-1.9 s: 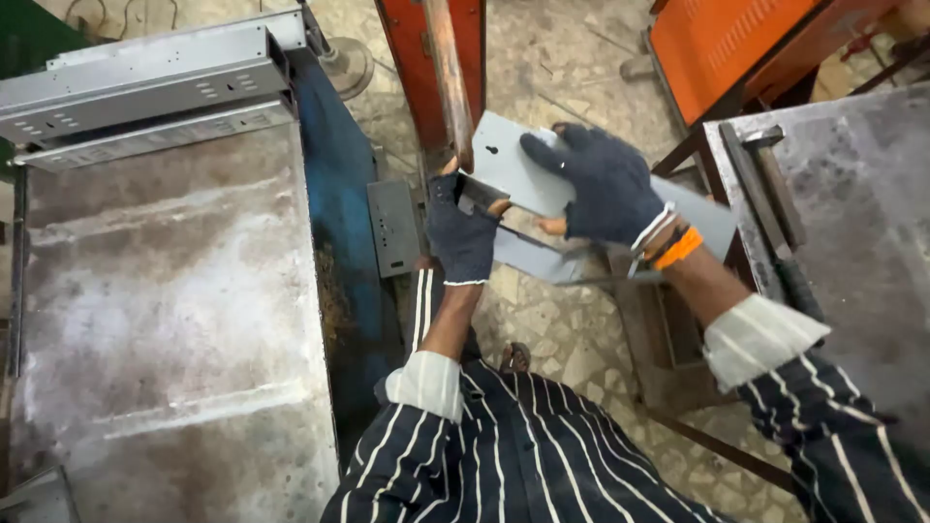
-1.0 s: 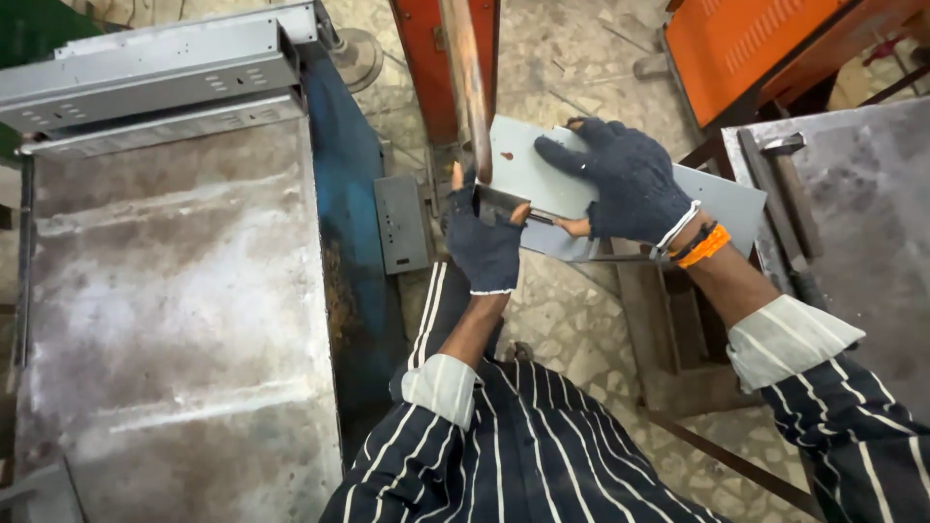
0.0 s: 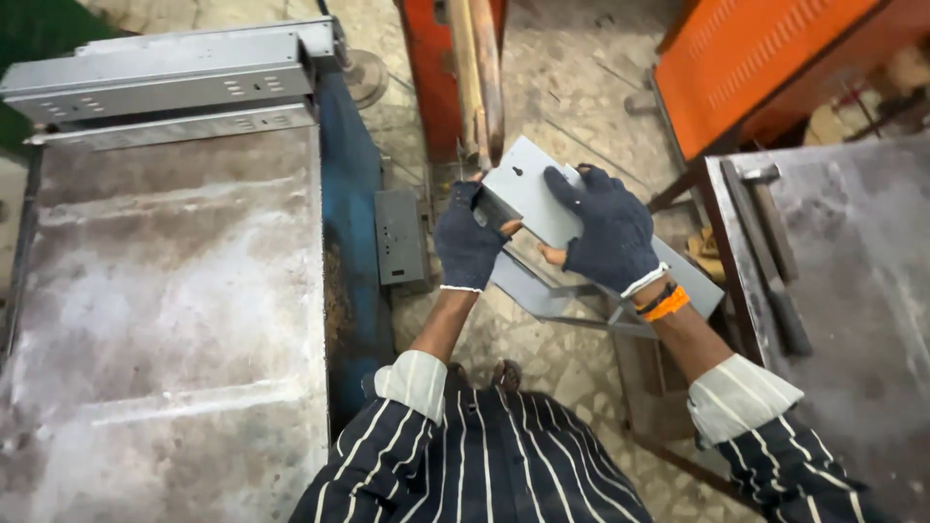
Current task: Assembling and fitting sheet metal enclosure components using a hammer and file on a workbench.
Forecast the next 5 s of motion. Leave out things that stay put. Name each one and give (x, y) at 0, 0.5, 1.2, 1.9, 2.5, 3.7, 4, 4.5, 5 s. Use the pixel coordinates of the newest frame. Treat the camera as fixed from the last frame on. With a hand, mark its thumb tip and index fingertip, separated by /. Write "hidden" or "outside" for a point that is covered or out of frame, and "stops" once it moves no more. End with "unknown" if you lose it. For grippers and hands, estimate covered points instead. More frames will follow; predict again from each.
grey sheet metal enclosure frame: (578, 240) (573, 240) (574, 229) (553, 262) (549, 273) (492, 289) (497, 298) (517, 297) (494, 306)
wooden-handled hammer: (772, 218) (772, 218) (772, 218) (772, 218) (772, 218) (781, 190) (773, 216) (798, 191) (706, 217)
small flat metal strip: (493, 206) (489, 200) (490, 202) (489, 213) hidden (442, 227) (445, 236) (453, 247) (438, 247)
left hand: (525, 218)/(482, 175) (521, 216)/(460, 156) (519, 220)/(449, 158) (512, 227)/(479, 181) (461, 252)/(463, 223) (449, 243)/(450, 247) (451, 253)/(445, 253) (459, 266)/(457, 267) (444, 267)/(441, 266)
right hand: (545, 254)/(548, 175) (542, 246)/(543, 169) (546, 244)/(541, 165) (529, 263)/(566, 166) (529, 288)/(554, 191) (747, 203)/(762, 189) (770, 225)/(782, 232) (803, 204)/(779, 227) (726, 251)/(713, 259)

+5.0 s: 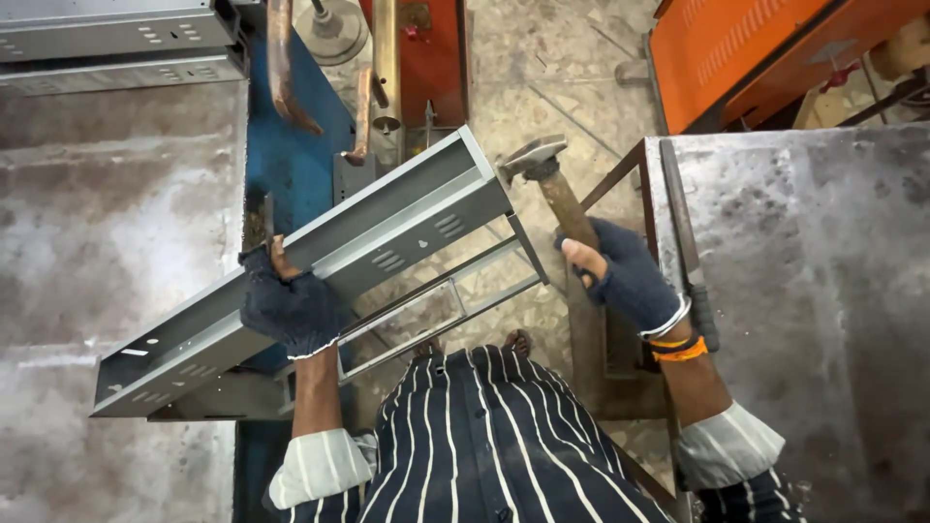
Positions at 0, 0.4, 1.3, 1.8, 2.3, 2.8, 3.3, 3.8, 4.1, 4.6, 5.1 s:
grey sheet metal enclosure frame: (334, 283) (336, 280) (340, 268) (366, 259) (336, 297) (334, 330) (316, 272) (320, 200) (325, 192) (308, 208) (322, 212)
wooden-handled hammer: (564, 203) (573, 211) (699, 180) stops
small flat metal strip: (269, 222) (266, 224) hidden hidden hidden (296, 239) (275, 180) (276, 94) (276, 94) (327, 179) (409, 114)
left hand: (272, 242)/(276, 241) (270, 245)/(273, 245) (325, 225)/(323, 230) (318, 251)/(296, 232) (112, 273)/(144, 287) (289, 253)/(307, 283) (268, 196)/(293, 227) (269, 105)/(290, 141) (268, 103)/(291, 138) (301, 180)/(303, 177) (321, 167)/(300, 125)
right hand: (567, 242)/(563, 248) (576, 246)/(573, 248) (493, 213)/(486, 185) (402, 272)/(417, 252) (476, 280)/(481, 261) (425, 295)/(424, 259) (380, 225)/(404, 163) (353, 173)/(392, 90) (362, 173)/(394, 92) (345, 192)/(365, 155) (434, 130)/(433, 115)

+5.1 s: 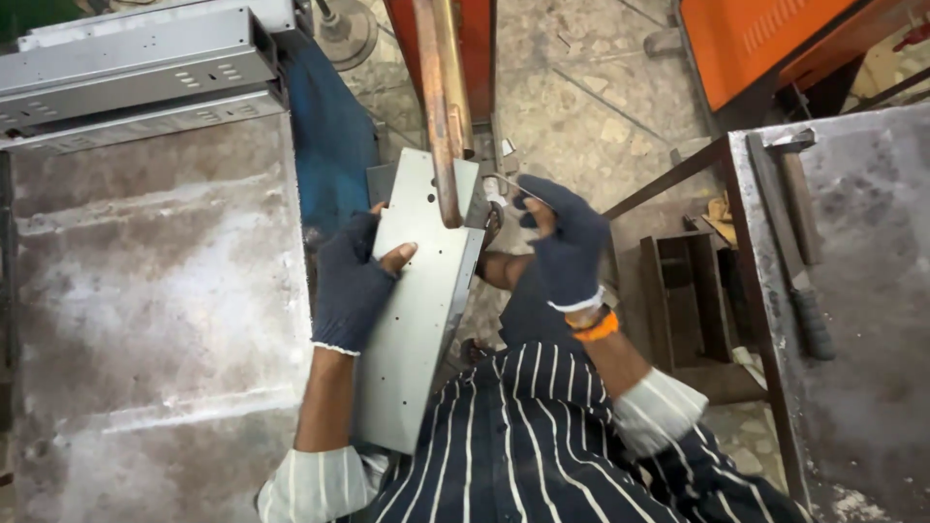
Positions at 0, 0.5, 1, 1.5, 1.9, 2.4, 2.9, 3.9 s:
small flat metal strip: (504, 185) (493, 178) (466, 171) (475, 169) (477, 182) (479, 186) hidden hidden
left hand: (409, 250)/(380, 203) (413, 242)/(390, 192) (411, 235)/(389, 192) (404, 228)/(389, 191) (399, 240)/(384, 203) stops
right hand: (534, 201)/(532, 184) (498, 177)/(494, 165) (478, 168)/(460, 158) (476, 172)/(462, 156) (474, 182)/(469, 166) (477, 187)/(469, 170) (467, 228)/(473, 176) (456, 231)/(475, 182)

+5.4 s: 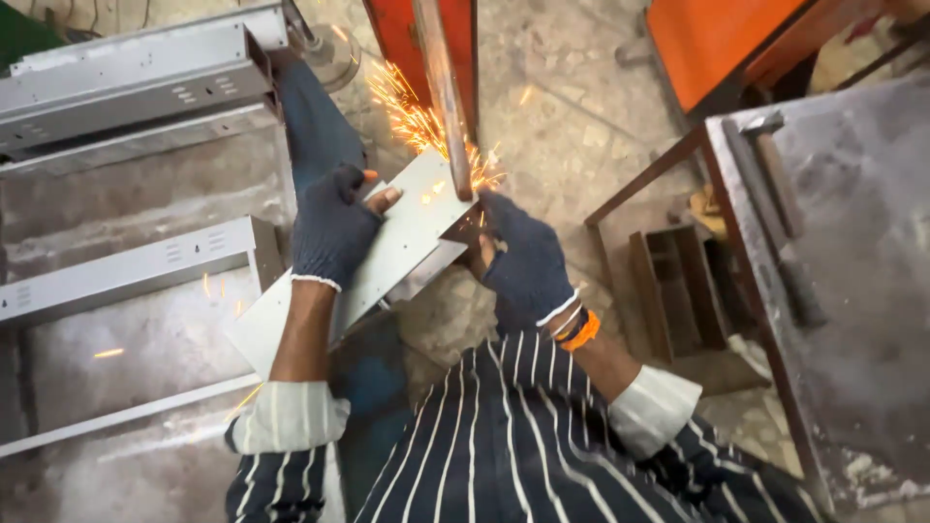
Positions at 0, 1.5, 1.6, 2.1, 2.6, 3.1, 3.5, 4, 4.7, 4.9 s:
grey sheet metal enclosure frame: (381, 261) (551, 457) (591, 429) (820, 487) outside outside outside outside outside outside
small flat metal strip: hidden hidden hidden (687, 217) (669, 304) (757, 292) (815, 294) (837, 269) (535, 250) (394, 271)
left hand: (395, 198)/(370, 184) (632, 421)/(623, 415) (630, 372)/(609, 382) (710, 226)/(688, 226) (696, 299)/(676, 307) (788, 288)/(763, 298) (849, 292)/(816, 301) (876, 271)/(846, 285) (542, 273)/(541, 279) (398, 266)/(384, 278)
right hand: (487, 232)/(485, 188) (692, 513)/(692, 457) (690, 505)/(702, 476) outside outside outside outside outside (597, 273)/(592, 267) (526, 279)/(523, 271)

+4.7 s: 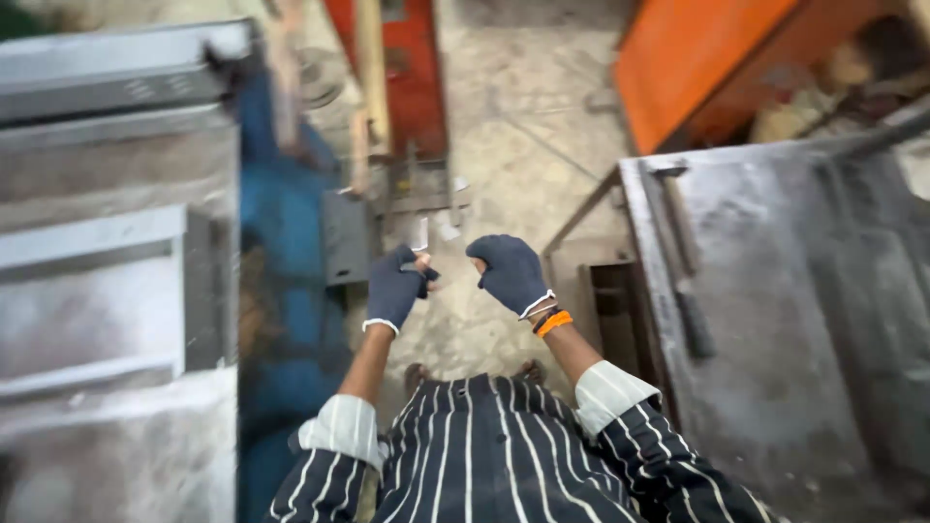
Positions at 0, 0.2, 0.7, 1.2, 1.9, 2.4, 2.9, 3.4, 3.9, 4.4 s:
grey sheet metal enclosure frame: (94, 298) (94, 298) (3, 287) (29, 285) (353, 273) (323, 325) (136, 335) (89, 260) outside outside
small flat metal strip: (423, 237) (293, 248) hidden hidden (437, 301) (436, 351) (285, 323) (289, 213) (301, 170) (295, 170)
left hand: (428, 259)/(429, 266) (297, 243)/(285, 254) (221, 283)/(208, 294) (329, 301)/(325, 300) (456, 306)/(462, 296) (456, 361)/(452, 340) (293, 320)/(298, 297) (289, 222)/(293, 227) (303, 181)/(308, 162) (292, 178)/(295, 162)
right hand: (475, 262)/(471, 255) (408, 262)/(405, 254) (355, 273)/(354, 266) (370, 278)/(375, 273) (487, 264)/(481, 244) (468, 304)/(456, 275) (417, 256)/(405, 229) (369, 244)/(409, 166) (351, 268)/(365, 184) (357, 267)/(364, 184)

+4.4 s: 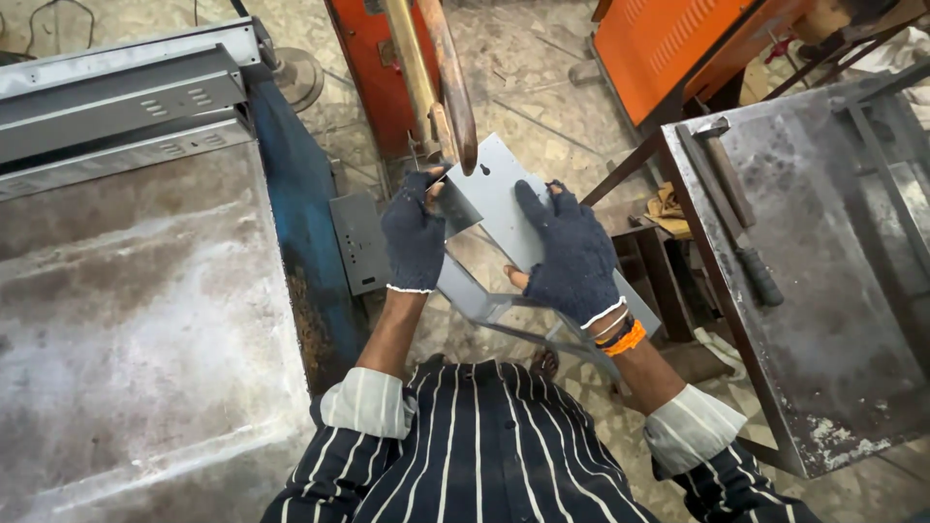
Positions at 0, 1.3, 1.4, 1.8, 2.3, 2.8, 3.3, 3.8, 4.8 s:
grey sheet metal enclosure frame: (523, 254) (529, 248) (533, 250) (545, 246) (552, 249) (552, 250) (549, 260) (546, 256) (542, 248)
small flat metal strip: (439, 176) (442, 171) (442, 168) (434, 172) (434, 181) (439, 178) (457, 198) (458, 193) (458, 184)
left hand: (434, 185)/(439, 167) (450, 180)/(443, 154) (450, 177)/(444, 154) (446, 173)/(446, 152) (446, 178)/(444, 158) (450, 190)/(446, 167) (456, 188)/(446, 171) (470, 189)/(450, 168) (451, 181)/(443, 170)

